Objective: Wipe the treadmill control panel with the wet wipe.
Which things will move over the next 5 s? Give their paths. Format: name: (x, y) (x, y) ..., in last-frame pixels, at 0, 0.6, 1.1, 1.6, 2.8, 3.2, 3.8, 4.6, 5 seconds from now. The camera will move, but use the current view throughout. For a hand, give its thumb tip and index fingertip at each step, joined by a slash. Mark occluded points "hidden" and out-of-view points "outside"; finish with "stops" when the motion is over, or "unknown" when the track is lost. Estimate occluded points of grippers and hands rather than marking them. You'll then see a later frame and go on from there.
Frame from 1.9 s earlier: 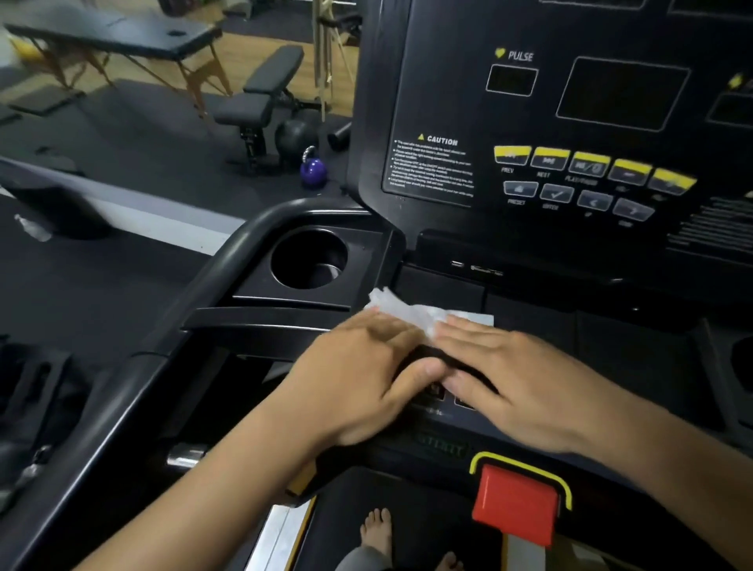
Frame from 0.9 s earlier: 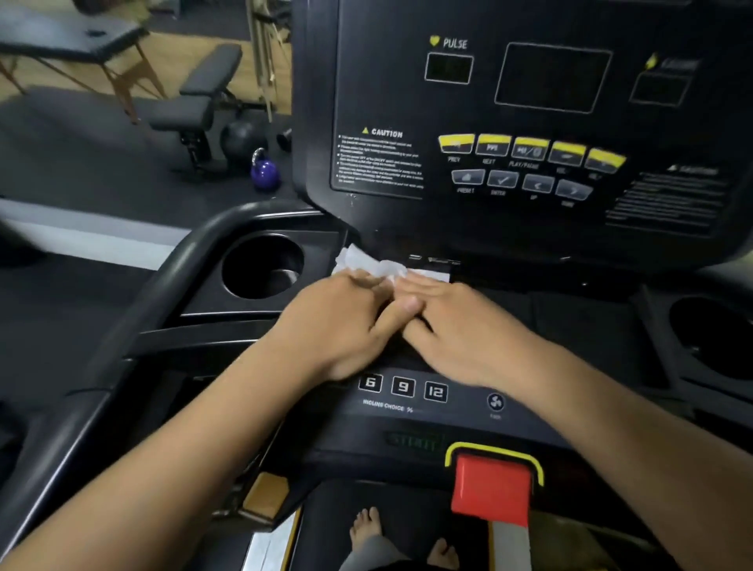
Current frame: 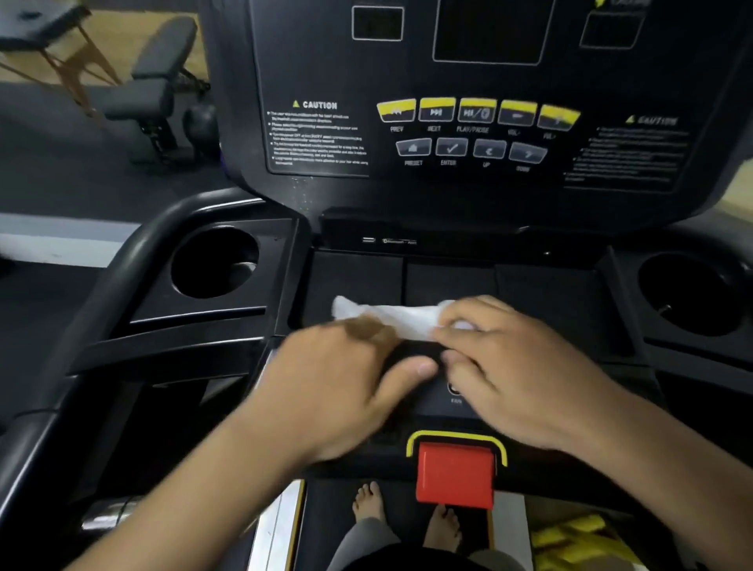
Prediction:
white wet wipe: (406, 320) (477, 323) (538, 311) (568, 291) (569, 288) (569, 271) (579, 304) (595, 323) (569, 321)
left hand: (430, 356)/(408, 348) (486, 334)/(440, 342) (521, 376)/(482, 340) (590, 367)/(547, 296) (605, 360)/(564, 291) (621, 353)/(565, 271) (632, 413)/(564, 312) (655, 408)/(582, 337) (610, 403)/(545, 325)
right hand: (447, 350)/(439, 354) (507, 327)/(492, 332) (550, 361)/(535, 353) (562, 358)/(557, 310) (579, 336)/(549, 294) (576, 341)/(557, 277) (574, 411)/(559, 335) (625, 399)/(566, 328) (571, 399)/(540, 333)

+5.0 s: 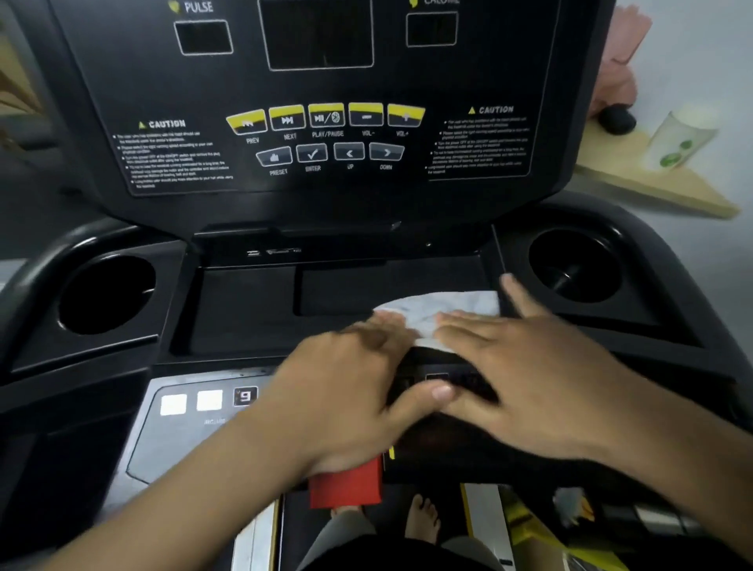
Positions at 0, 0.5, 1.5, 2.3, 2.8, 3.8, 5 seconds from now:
white wet wipe: (433, 311) (403, 305) (266, 313) (460, 263) (459, 260) (269, 329) (137, 366)
left hand: (452, 386)/(425, 316) (409, 393)/(398, 320) (280, 364)/(280, 330) (518, 334)/(480, 270) (516, 311)/(483, 273) (277, 382)/(294, 330) (154, 431)/(171, 352)
right hand: (426, 387)/(423, 324) (396, 400)/(397, 323) (258, 412)/(274, 333) (481, 326)/(473, 267) (472, 315)/(463, 259) (247, 426)/(278, 324) (169, 442)/(177, 361)

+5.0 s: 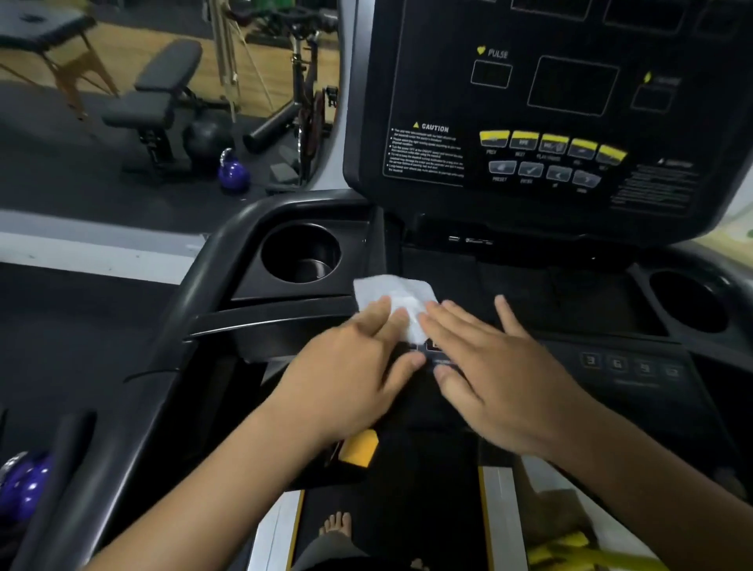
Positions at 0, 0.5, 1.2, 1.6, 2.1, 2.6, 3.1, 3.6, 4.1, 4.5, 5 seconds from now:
white wet wipe: (400, 303) (421, 286) (442, 274) (441, 269) (412, 250) (421, 251) (427, 276) (432, 273) (403, 255) (434, 261) (455, 262)
left hand: (424, 351)/(411, 299) (434, 317)/(427, 283) (461, 306)/(436, 281) (469, 300)/(422, 299) (430, 303)/(416, 257) (450, 288)/(420, 264) (456, 337)/(417, 306) (469, 332)/(425, 284) (451, 321)/(423, 278) (463, 304)/(427, 268) (485, 300)/(442, 273)
right hand: (440, 361)/(421, 306) (433, 324)/(421, 290) (476, 298)/(461, 291) (471, 295)/(456, 286) (418, 287)/(411, 264) (432, 280)/(426, 277) (436, 318)/(434, 318) (443, 305)/(425, 277) (409, 275)/(399, 255) (450, 282)/(444, 275) (461, 278)/(464, 284)

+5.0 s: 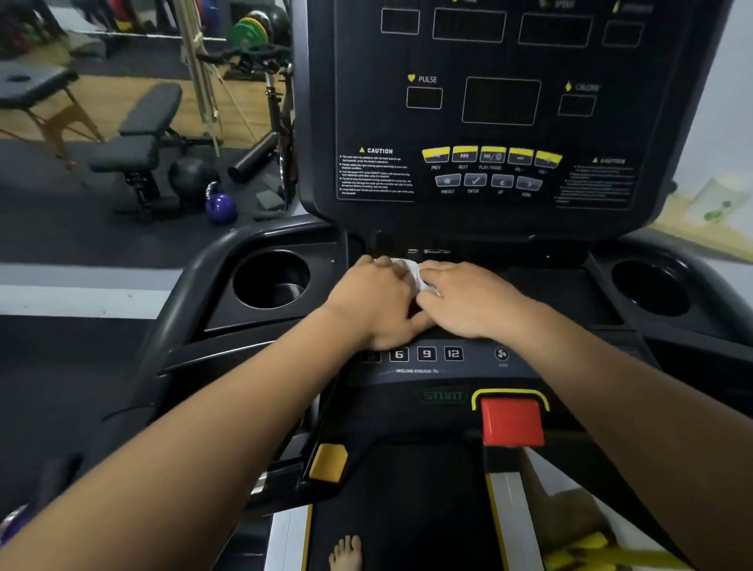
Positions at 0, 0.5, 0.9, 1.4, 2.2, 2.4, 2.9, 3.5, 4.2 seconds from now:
white wet wipe: (414, 274) (359, 280) (359, 293) (368, 311) (391, 306) (427, 306) (489, 310) (554, 310) (579, 279)
left hand: (442, 308)/(406, 285) (388, 334)/(362, 314) (380, 334)/(355, 282) (381, 359)/(366, 303) (398, 351)/(384, 293) (431, 350)/(409, 304) (503, 350)/(461, 319) (559, 350)/(528, 306) (616, 346)/(580, 293)
right hand: (421, 289)/(427, 294) (371, 302)/(373, 292) (379, 314)/(357, 284) (392, 333)/(372, 313) (414, 335)/(406, 309) (447, 341)/(439, 308) (514, 331)/(506, 310) (586, 329)/(572, 308) (597, 305)/(580, 289)

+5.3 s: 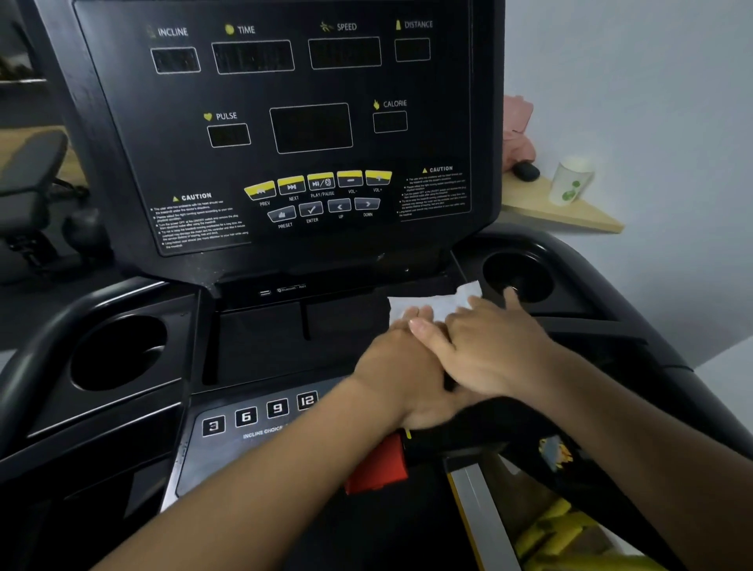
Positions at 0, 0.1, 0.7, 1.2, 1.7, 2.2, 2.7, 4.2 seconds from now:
white wet wipe: (438, 306) (437, 303) (437, 301) (445, 310) (449, 322) (456, 338) (467, 366) (464, 415)
left hand: (488, 385)/(460, 314) (492, 375)/(462, 307) (474, 363)/(447, 308) (479, 367)/(453, 315) (477, 383)/(448, 325) (460, 416)/(445, 329) (470, 434)/(436, 408) (459, 436)/(452, 375)
right hand: (418, 323)/(447, 343) (425, 312)/(442, 325) (459, 320)/(446, 301) (469, 332)/(456, 310) (476, 364)/(461, 317) (483, 395)/(471, 334) (496, 411)/(490, 384) (476, 414)/(466, 352)

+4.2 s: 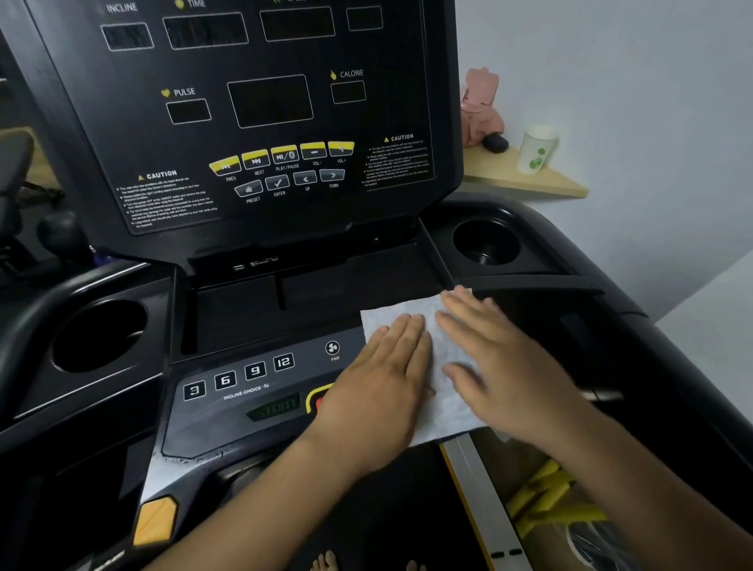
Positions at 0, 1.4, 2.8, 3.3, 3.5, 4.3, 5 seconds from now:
white wet wipe: (431, 365) (202, 428) (181, 437) (184, 427) (188, 392) (225, 420) (316, 363)
left hand: (426, 383)/(420, 331) (189, 468)/(180, 389) (200, 523)/(193, 435) (191, 487)/(188, 429) (190, 418)/(172, 361) (224, 491)/(220, 419) (329, 455)/(303, 385)
right hand: (441, 363)/(430, 307) (170, 451)/(171, 367) (220, 542)/(207, 444) (208, 551)/(204, 442) (216, 473)/(201, 389) (228, 538)/(238, 424) (321, 414)/(344, 339)

